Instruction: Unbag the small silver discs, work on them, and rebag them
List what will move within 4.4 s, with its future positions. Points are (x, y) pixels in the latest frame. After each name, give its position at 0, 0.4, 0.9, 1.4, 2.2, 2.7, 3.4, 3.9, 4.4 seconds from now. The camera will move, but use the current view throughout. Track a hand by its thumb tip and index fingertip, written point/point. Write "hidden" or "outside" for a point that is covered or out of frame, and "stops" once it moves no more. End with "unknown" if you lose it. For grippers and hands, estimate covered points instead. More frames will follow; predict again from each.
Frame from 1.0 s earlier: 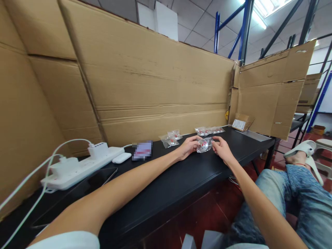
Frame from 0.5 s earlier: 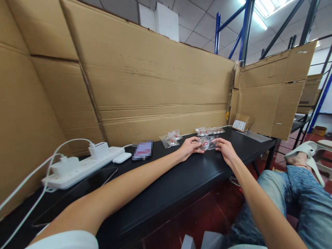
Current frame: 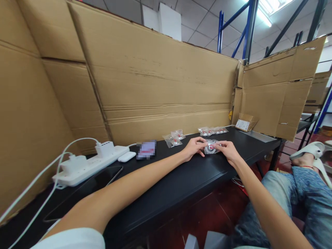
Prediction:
small clear plastic bag: (210, 147) (199, 141) (187, 142) stops
small silver disc: hidden (218, 144) (215, 149) (218, 145) hidden hidden (209, 148) hidden hidden
small red plastic clip: hidden hidden hidden hidden hidden (210, 145) (213, 154) stops
left hand: (210, 143)/(207, 143) (192, 138)/(192, 138) (219, 153)/(220, 142) (212, 142)/(212, 141) (214, 143)/(214, 144) (210, 140)/(206, 141) (207, 147)/(212, 145) (213, 150)/(219, 150) unknown
right hand: (213, 145)/(213, 145) (219, 141)/(222, 144) (214, 144)/(218, 147) (219, 142)/(220, 144) (212, 146)/(212, 149) (215, 146)/(217, 150) (219, 146)/(219, 148) (217, 146)/(217, 148) (218, 142)/(220, 148)

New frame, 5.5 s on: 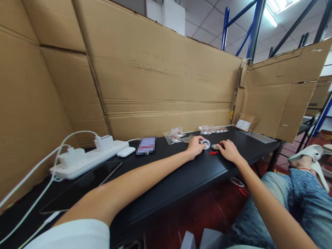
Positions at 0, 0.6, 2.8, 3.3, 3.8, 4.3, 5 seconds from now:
small silver ring disc: (215, 147) hidden (218, 141) (214, 144) stops
left hand: (206, 146)/(207, 143) (211, 140)/(210, 143) (205, 141)/(204, 139) (207, 144)/(207, 143) (209, 143)/(209, 142) (212, 143)/(210, 143) (213, 143)/(211, 144)
right hand: (217, 145)/(219, 145) (211, 142)/(213, 142) (220, 140)/(219, 141) (216, 143)/(215, 144) stops

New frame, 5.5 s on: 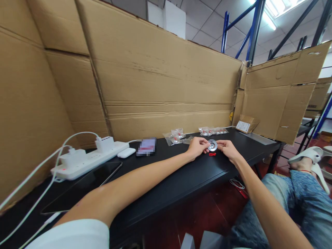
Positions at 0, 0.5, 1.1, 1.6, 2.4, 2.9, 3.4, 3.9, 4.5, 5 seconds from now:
small silver disc: (212, 145) (214, 146) (213, 145) (213, 146) (205, 144) (204, 143) (205, 143) hidden hidden hidden
small silver ring disc: (213, 145) (214, 146) (214, 145) (214, 146) (205, 144) stops
small red plastic clip: (212, 154) (212, 154) (212, 154) (212, 154) (212, 154) (211, 149) (208, 141) stops
left hand: (213, 144)/(211, 145) (214, 144)/(212, 145) (213, 144)/(212, 146) (214, 144)/(212, 146) (203, 141)/(203, 143) (203, 140)/(203, 141) (205, 139)/(208, 141) (209, 141)/(210, 143) (212, 141)/(213, 141) (208, 141)/(207, 142)

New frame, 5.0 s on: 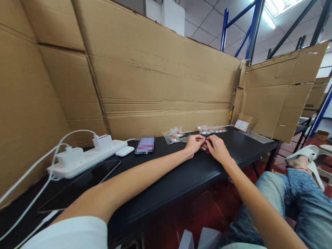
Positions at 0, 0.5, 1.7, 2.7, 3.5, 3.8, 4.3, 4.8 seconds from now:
small silver ring disc: (205, 142) (207, 141) (204, 140) (218, 145) (206, 141) (207, 140) (209, 141) (210, 141)
small red plastic clip: (209, 152) hidden (210, 153) (219, 140) (209, 138) (209, 138) (210, 141) (211, 140)
left hand: (207, 140)/(206, 140) (205, 141)/(204, 138) (205, 143)/(206, 144) (204, 141)/(204, 139) (205, 138)/(206, 139) (208, 138)/(210, 140) (207, 142)/(213, 139) (211, 143)/(215, 139)
right hand: (207, 141)/(206, 143) (204, 144)/(206, 136) (213, 151)/(213, 153) (220, 141)/(220, 143) (212, 141)/(208, 140) (211, 142)/(208, 142) (211, 142)/(210, 144) (212, 142)/(211, 144)

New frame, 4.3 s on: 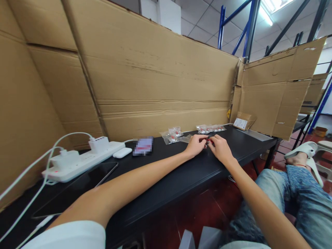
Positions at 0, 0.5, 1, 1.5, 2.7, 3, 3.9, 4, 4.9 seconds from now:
left hand: (206, 141)/(212, 138) (209, 142)/(214, 138) (209, 141)/(213, 137) (211, 142)/(214, 138) stops

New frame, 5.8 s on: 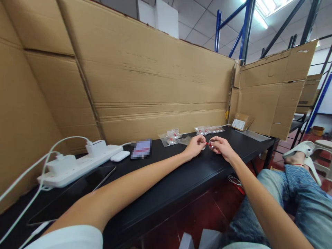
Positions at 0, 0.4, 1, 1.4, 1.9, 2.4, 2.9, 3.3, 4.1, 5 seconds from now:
small silver disc: hidden (201, 146) (202, 144) (203, 143) (203, 142) (206, 143) (206, 142) (205, 141) hidden (209, 141)
small silver ring disc: (212, 145) (215, 140) (213, 141) (213, 141) (213, 142) (209, 142) (207, 142) (206, 141) hidden (210, 142)
left hand: (207, 143)/(205, 143) (202, 144)/(200, 143) (204, 143)/(203, 142) (205, 143)/(203, 142) (206, 141)/(205, 141) (207, 142)/(210, 143) (205, 140)/(207, 139) (207, 138)/(207, 138) (209, 140)/(208, 138) (211, 143)/(211, 137)

